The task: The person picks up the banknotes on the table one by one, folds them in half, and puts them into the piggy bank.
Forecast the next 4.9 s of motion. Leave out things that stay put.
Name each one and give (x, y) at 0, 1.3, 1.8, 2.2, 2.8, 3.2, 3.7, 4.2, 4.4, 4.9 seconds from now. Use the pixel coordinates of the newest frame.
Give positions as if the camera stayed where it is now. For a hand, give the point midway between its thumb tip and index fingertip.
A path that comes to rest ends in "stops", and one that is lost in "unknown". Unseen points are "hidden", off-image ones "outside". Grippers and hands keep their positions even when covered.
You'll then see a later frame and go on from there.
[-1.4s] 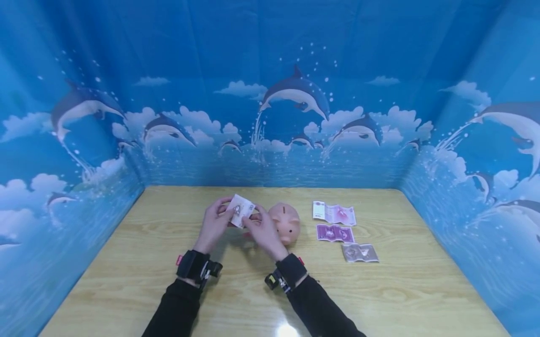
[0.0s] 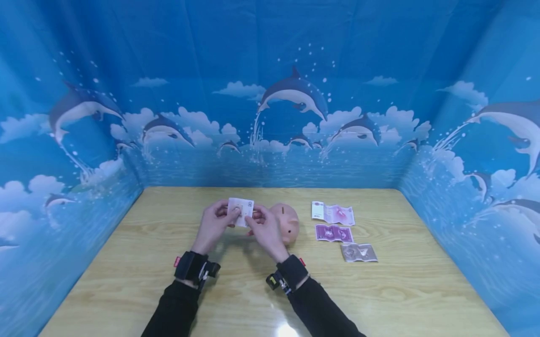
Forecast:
left hand: (237, 207) (238, 209) (240, 208) (240, 206) (246, 211) (248, 213) stops

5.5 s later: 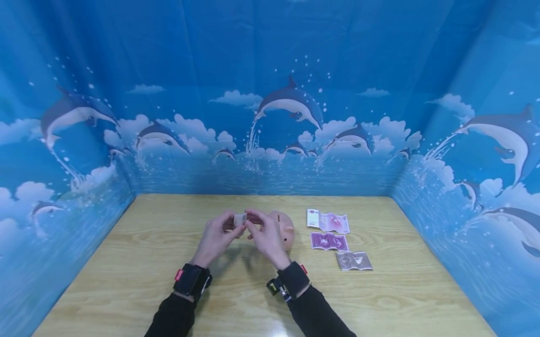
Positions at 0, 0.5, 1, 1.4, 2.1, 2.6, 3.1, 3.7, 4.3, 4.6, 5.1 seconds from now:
pale banknote with portrait: (240, 220) (241, 221) (245, 216) (245, 217) (246, 218) (246, 218) (246, 218) (246, 220) (250, 217) (250, 218) (254, 215)

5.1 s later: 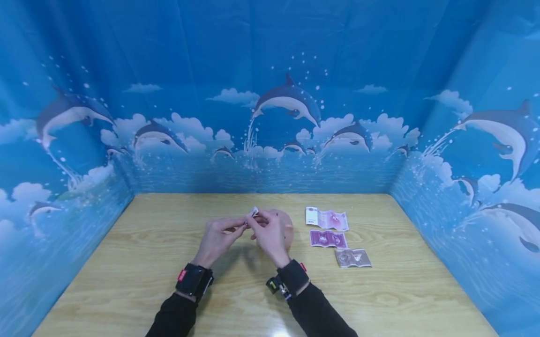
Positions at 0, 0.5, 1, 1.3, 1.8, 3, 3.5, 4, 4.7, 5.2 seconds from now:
pale banknote with portrait: (252, 213) (254, 213) (257, 213) (262, 215) (269, 215) (285, 207) (286, 207) (285, 206) (281, 209) hidden
left hand: (246, 224) (247, 225) (250, 224) (255, 226) (259, 225) (277, 220) stops
right hand: (246, 215) (246, 216) (249, 217) (254, 221) (261, 219) (281, 207) (279, 208) (279, 209) (275, 212) (275, 207)

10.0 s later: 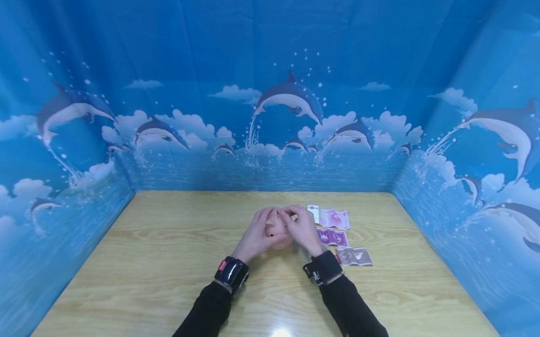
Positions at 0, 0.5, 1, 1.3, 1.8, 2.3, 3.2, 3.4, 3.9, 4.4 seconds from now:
gray-brown banknote: (354, 256) (354, 256) (354, 256) (354, 256) (354, 256) (353, 258) (350, 254) (350, 251) (341, 234) (337, 226)
left hand: (280, 221) (280, 220) (275, 217) (281, 222) (298, 235) (310, 251) (325, 254) (327, 253) (329, 242) (326, 228)
right hand: (279, 213) (282, 213) (299, 217) (312, 225) (338, 230) (348, 250) (353, 258) (351, 255) (337, 236) (327, 225)

